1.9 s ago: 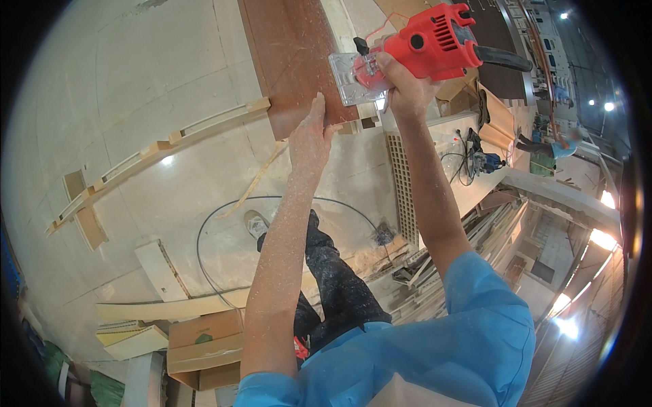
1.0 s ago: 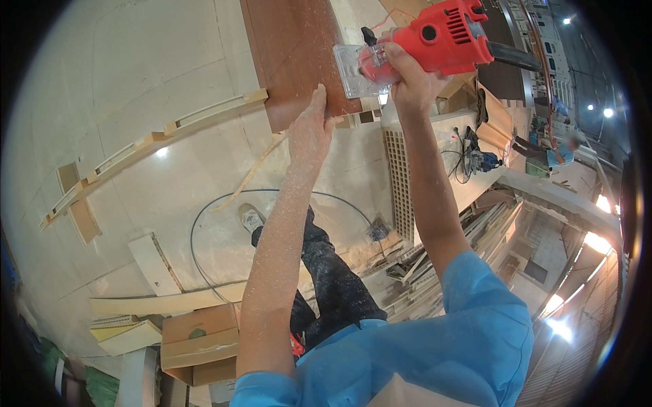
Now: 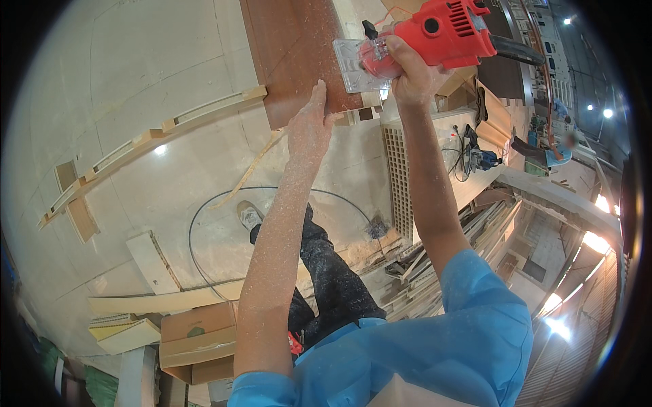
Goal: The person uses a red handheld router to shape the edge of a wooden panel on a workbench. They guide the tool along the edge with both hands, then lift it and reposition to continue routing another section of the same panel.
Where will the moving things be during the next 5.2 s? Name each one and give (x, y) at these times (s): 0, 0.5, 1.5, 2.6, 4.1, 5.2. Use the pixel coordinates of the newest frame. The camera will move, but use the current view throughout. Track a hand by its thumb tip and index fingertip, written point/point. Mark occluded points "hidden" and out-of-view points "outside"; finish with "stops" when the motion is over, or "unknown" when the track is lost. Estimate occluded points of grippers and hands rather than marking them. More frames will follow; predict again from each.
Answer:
red handheld router: (428, 39) (429, 37) (428, 34) (426, 30) (420, 22) (421, 30)
right hand: (385, 40)/(410, 29) (386, 40)/(408, 32) (383, 38)/(403, 30) (382, 33)/(402, 27) (386, 24)/(405, 9) (388, 32)/(404, 17)

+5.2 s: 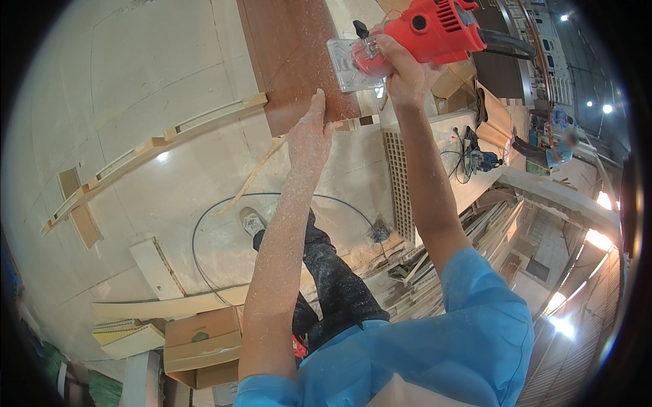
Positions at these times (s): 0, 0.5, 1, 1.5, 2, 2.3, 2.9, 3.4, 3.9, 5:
red handheld router: (418, 37) (419, 40) (421, 45) (422, 49) (423, 51) (423, 52) (424, 53) (424, 55) (423, 58) (425, 62)
right hand: (385, 40)/(400, 24) (385, 42)/(402, 24) (379, 44)/(408, 31) (380, 48)/(408, 35) (381, 51)/(408, 37) (383, 51)/(411, 36) (387, 53)/(406, 36) (384, 55)/(409, 39) (384, 58)/(409, 40) (386, 61)/(406, 45)

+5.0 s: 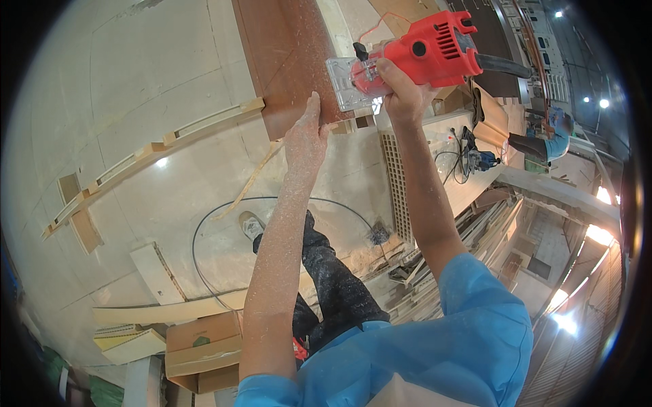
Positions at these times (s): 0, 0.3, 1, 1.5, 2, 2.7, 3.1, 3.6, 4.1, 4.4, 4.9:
red handheld router: (416, 61) (416, 63) (419, 64) (419, 65) (420, 67) (421, 73) (421, 75) (421, 80) (422, 84) (421, 87) (421, 90)
left hand: (332, 125)/(311, 94) (331, 126)/(311, 96) (323, 128)/(309, 93) (320, 129)/(308, 95) stops
right hand: (378, 62)/(397, 46) (380, 63)/(398, 48) (378, 65)/(398, 50) (379, 67)/(398, 51) (380, 67)/(398, 53) (382, 74)/(402, 53) (385, 75)/(407, 51) (384, 79)/(405, 53) (386, 82)/(403, 60) (386, 84)/(402, 64) (386, 88)/(399, 70)

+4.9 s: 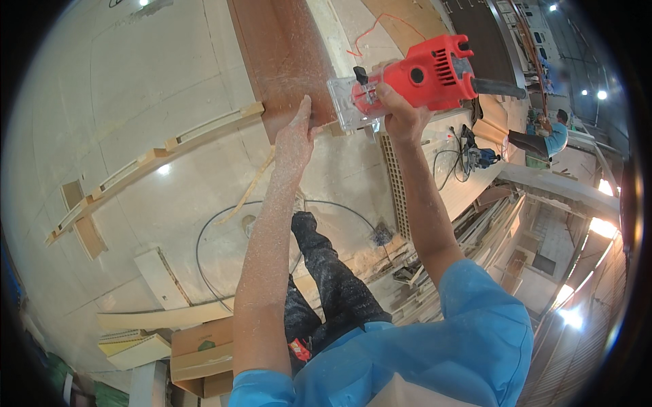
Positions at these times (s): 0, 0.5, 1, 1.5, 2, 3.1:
red handheld router: (414, 86) (413, 90) (414, 93) (414, 97) (416, 102) (525, 159)
left hand: (316, 128)/(304, 97) (315, 129)/(304, 97) (314, 130)/(305, 98) (314, 129)/(305, 97) (314, 129)/(305, 97) (297, 86)/(283, 69)
right hand: (379, 86)/(391, 68) (380, 89)/(391, 73) (381, 92)/(391, 76) (381, 94)/(391, 80) (381, 100)/(393, 87) (530, 152)/(533, 143)

